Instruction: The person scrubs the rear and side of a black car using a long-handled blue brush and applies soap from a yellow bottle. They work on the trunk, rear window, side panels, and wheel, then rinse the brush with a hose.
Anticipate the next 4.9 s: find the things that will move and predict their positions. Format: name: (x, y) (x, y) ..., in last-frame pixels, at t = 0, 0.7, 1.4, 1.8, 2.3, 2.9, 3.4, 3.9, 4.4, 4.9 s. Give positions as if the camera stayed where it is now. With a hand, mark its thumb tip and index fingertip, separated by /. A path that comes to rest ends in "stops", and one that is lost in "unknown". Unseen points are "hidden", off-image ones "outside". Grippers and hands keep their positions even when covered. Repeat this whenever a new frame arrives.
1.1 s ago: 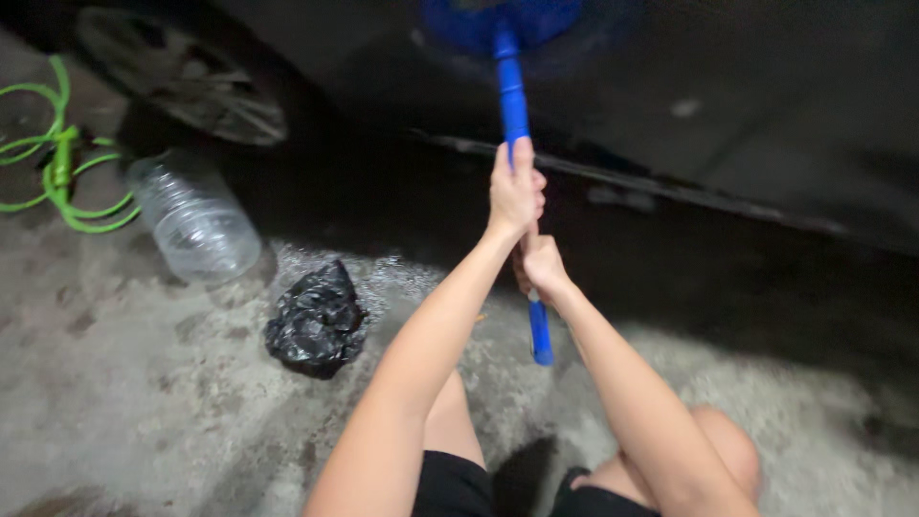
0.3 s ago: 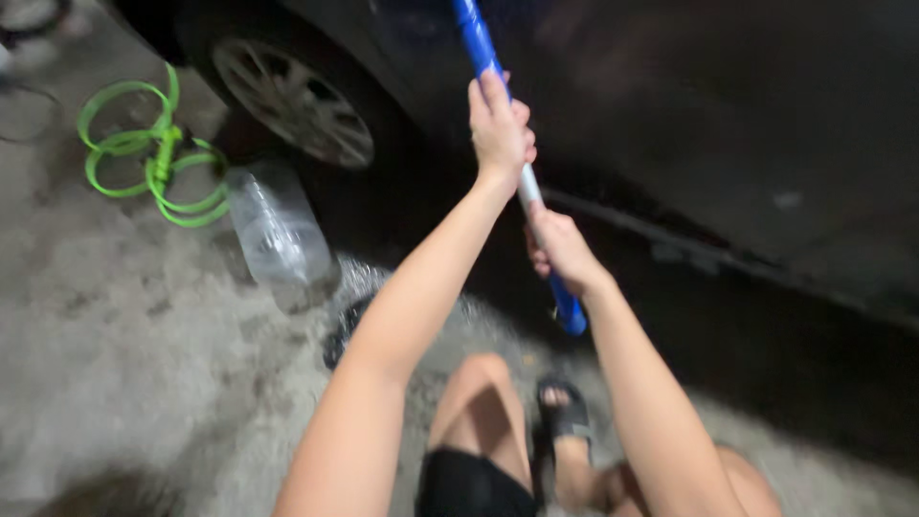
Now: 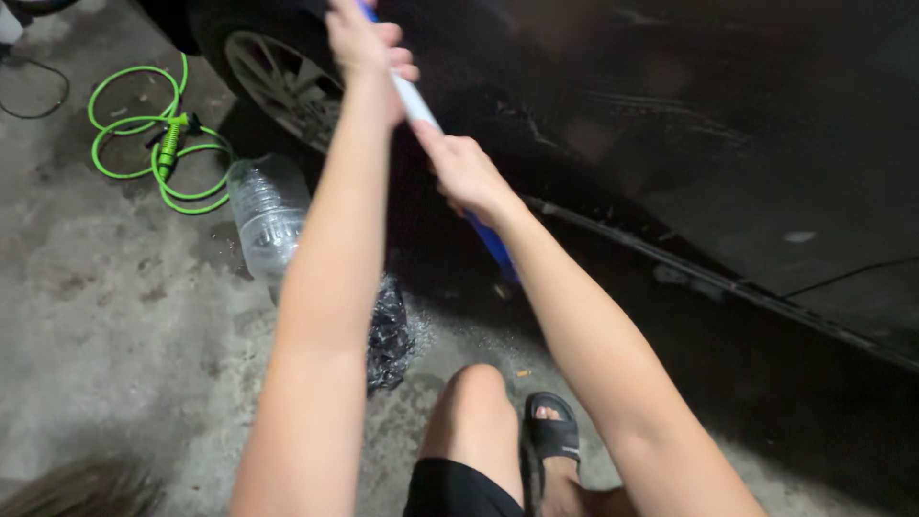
long-handled blue brush: (385, 55) (505, 182) (696, 290) (610, 284) (817, 383) (776, 339) outside outside outside outside
left hand: outside/(378, 8) (499, 150)/(505, 148) (681, 255)/(687, 273) (587, 251)/(599, 261) (771, 330)/(775, 338) (750, 288)/(743, 293) outside outside outside outside
right hand: (433, 132)/(440, 179) (523, 242)/(520, 278) (706, 340)/(717, 374) (636, 343)/(648, 350) (853, 438)/(859, 453) (812, 393)/(823, 404) outside outside outside outside

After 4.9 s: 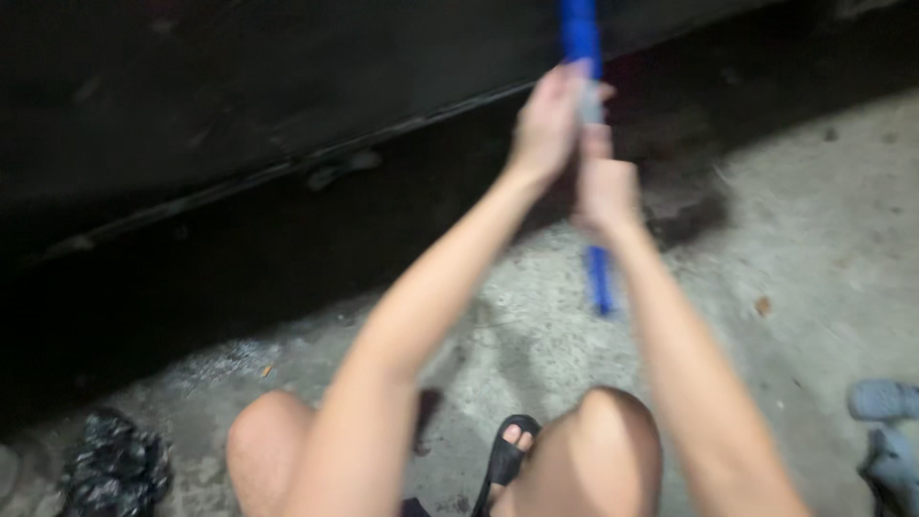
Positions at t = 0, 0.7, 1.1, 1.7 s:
long-handled blue brush: (587, 83) outside (399, 77) outside
left hand: (577, 74)/(584, 63) outside/(516, 26) (364, 139)/(370, 133) outside
right hand: (595, 127)/(582, 193) outside outside/(416, 25) outside

